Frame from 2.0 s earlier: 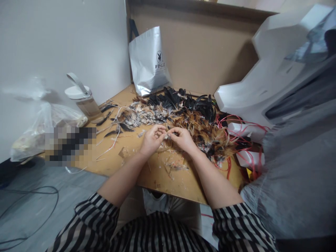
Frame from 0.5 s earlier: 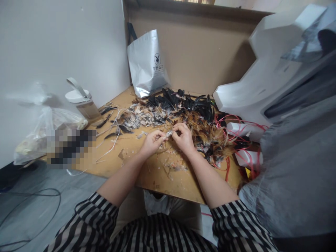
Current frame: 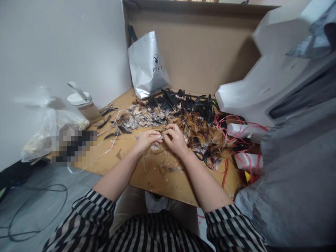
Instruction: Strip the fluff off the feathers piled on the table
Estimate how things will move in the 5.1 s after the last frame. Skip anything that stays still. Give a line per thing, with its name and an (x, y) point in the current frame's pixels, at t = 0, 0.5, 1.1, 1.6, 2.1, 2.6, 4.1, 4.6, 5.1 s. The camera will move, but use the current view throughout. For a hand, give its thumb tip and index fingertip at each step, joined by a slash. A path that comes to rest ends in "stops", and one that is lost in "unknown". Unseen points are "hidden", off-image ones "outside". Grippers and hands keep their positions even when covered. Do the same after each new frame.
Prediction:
small bunch of brown feathers: (162, 134) (161, 126) (163, 129) (164, 129) (164, 129) (163, 129) (161, 128) (157, 126) (163, 129)
left hand: (161, 137)/(160, 135) (157, 135)/(156, 130) (161, 138)/(160, 137) (160, 135)/(161, 135) (161, 136)/(160, 135) (159, 134)/(158, 135) (156, 133)/(154, 131) (153, 131)/(152, 129) (161, 135)/(161, 135)
right hand: (166, 135)/(163, 135) (170, 130)/(169, 130) (162, 134)/(163, 136) (163, 134)/(165, 133) (162, 135)/(163, 134) (162, 134)/(164, 135) (167, 129)/(168, 132) (175, 126)/(176, 126) (162, 132)/(164, 135)

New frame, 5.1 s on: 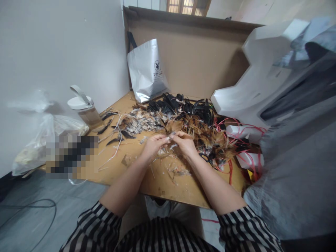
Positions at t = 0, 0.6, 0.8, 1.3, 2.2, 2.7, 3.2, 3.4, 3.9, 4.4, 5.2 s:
small bunch of brown feathers: (171, 132) (164, 131) (164, 133) (188, 126) (175, 138) (171, 142) (156, 126) (156, 126) (160, 127) (165, 133) (165, 133)
left hand: (169, 139)/(169, 138) (164, 137)/(163, 139) (166, 138)/(164, 140) (188, 131)/(184, 132) (171, 136)/(170, 138) (169, 146)/(169, 149) (157, 131)/(155, 131) (158, 133)/(157, 132) (162, 137)/(162, 136) (165, 141)/(165, 141) (166, 141)/(165, 142)
right hand: (171, 136)/(172, 139) (164, 144)/(166, 147) (164, 144)/(165, 147) (156, 157)/(156, 158) (184, 129)/(178, 133) (176, 131)/(169, 135) (168, 145)/(169, 146) (164, 149)/(165, 151) (167, 139)/(168, 141) (166, 137)/(168, 141) (164, 136)/(168, 140)

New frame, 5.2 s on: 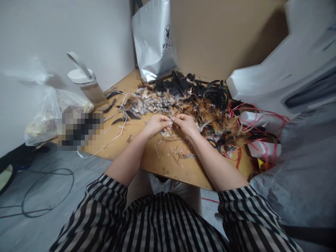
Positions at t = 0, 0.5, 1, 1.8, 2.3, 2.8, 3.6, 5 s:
small bunch of brown feathers: (173, 114) (168, 109) (170, 113) (171, 115) (171, 115) (167, 111) (173, 116) (171, 113)
left hand: (173, 123)/(172, 124) (168, 117)/(167, 119) (170, 119)/(170, 122) (169, 123)/(169, 123) (170, 122)/(170, 123) (168, 119)/(167, 120) (173, 124)/(174, 125) (171, 122)/(173, 121)

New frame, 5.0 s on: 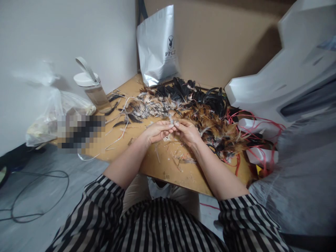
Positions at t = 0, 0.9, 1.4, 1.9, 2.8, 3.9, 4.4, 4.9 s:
small bunch of brown feathers: (172, 118) (175, 118) (170, 113) (168, 112) (174, 121) (173, 117) (175, 118) (176, 119)
left hand: (173, 127)/(174, 126) (175, 127)/(176, 127) (170, 120)/(171, 121) (169, 119)/(169, 119) (172, 126)/(174, 126) (174, 125)/(172, 125) (174, 126)/(175, 127) (175, 128)/(176, 129)
right hand: (175, 124)/(176, 124) (176, 123)/(176, 125) (177, 130)/(177, 131) (170, 132)/(173, 135) (181, 122)/(184, 122) (178, 122)/(177, 125) (180, 122)/(182, 125) (179, 124)/(181, 127)

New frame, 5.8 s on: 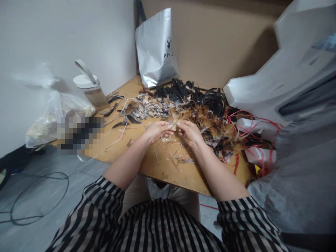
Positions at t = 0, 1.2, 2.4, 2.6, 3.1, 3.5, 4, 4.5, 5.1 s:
small bunch of brown feathers: (174, 120) (163, 110) (171, 125) (171, 122) (169, 116) (172, 121) (174, 123) (170, 114) (172, 118)
left hand: (173, 126)/(173, 127) (164, 117)/(164, 118) (172, 130)/(170, 132) (171, 128)/(169, 128) (168, 123)/(168, 124) (171, 129)/(170, 129) (172, 131)/(172, 131) (170, 124)/(170, 126) (173, 127)/(172, 129)
right hand: (177, 123)/(179, 125) (169, 136)/(167, 136) (172, 128)/(176, 131) (173, 125)/(174, 126) (173, 125)/(172, 127) (176, 130)/(176, 133) (176, 128)/(178, 131) (182, 118)/(181, 119) (172, 122)/(173, 126)

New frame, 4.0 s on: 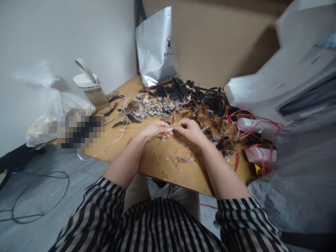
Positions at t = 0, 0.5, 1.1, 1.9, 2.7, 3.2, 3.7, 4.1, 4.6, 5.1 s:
small bunch of brown feathers: (174, 122) (170, 114) (173, 117) (156, 106) (171, 117) (172, 118) (174, 119) stops
left hand: (172, 130)/(172, 130) (170, 124)/(170, 125) (173, 127)/(172, 128) (159, 112)/(159, 113) (171, 124)/(170, 124) (173, 125)/(171, 126) (174, 126)/(171, 127) (174, 125)/(171, 127) (174, 126)/(173, 128) (174, 128)/(175, 130)
right hand: (176, 128)/(178, 130) (182, 117)/(181, 118) (172, 122)/(173, 125) (165, 135)/(166, 137) (172, 123)/(175, 126) (176, 123)/(177, 126) (175, 124)/(177, 129) stops

